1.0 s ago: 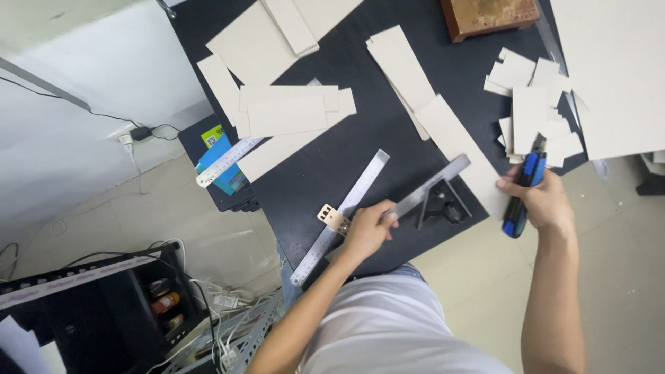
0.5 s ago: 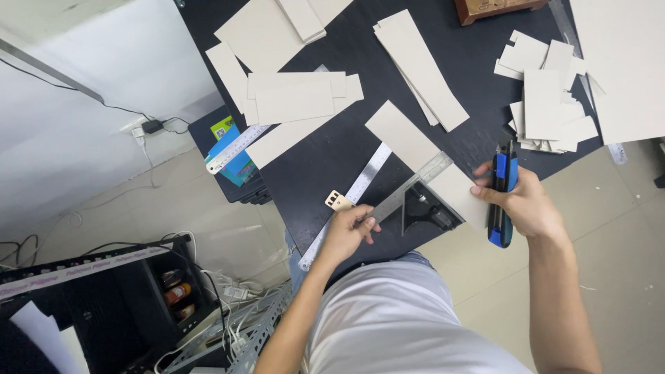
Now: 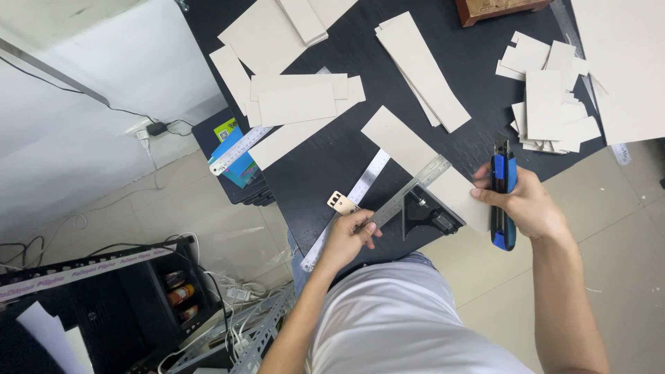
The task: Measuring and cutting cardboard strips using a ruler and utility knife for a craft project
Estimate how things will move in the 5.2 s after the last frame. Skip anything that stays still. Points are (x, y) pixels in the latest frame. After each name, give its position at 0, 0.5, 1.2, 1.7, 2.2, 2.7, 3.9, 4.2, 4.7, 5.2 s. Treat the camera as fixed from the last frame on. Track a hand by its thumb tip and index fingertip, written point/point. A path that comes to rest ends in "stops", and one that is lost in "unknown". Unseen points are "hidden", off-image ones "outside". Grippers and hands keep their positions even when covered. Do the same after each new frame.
blue and black utility knife: (503, 193) (514, 129) (459, 120) (471, 133) (459, 182) (468, 184) (440, 198) (480, 182) (517, 193) (443, 190)
combination square with black head: (412, 202) (392, 194) (366, 198) (366, 198) (358, 197) (356, 195) (363, 197) (372, 194) (473, 158) (473, 158)
pale cardboard strip: (428, 171) (556, 97) stops
pale cardboard strip: (426, 72) (426, 72) (421, 73) (398, 94) (360, 156) (408, 130) (390, 140) stops
pale cardboard strip: hidden hidden hidden (422, 81) (422, 81) (422, 81) (354, 158) (409, 118) (490, 92) (368, 161)
steel ruler with brass stop: (347, 206) (347, 206) (347, 206) (347, 206) (347, 206) (347, 206) (347, 206) (347, 206) (347, 206) (324, 225)
left hand: (374, 224)/(380, 225) (353, 226)/(360, 219) (334, 235)/(342, 228) (333, 237)/(339, 228) (336, 233)/(342, 224) (330, 237)/(337, 227) (337, 237)/(343, 229) (346, 232)/(351, 224) (441, 190)/(448, 167) (340, 230)/(311, 211)
right hand: (472, 191)/(477, 179) (491, 123)/(506, 122) (446, 134)/(463, 121) (440, 142)/(459, 115) (428, 187)/(450, 182) (447, 169)/(461, 171) (412, 203)/(430, 196) (447, 182)/(470, 164) (490, 173)/(510, 164) (421, 196)/(432, 191)

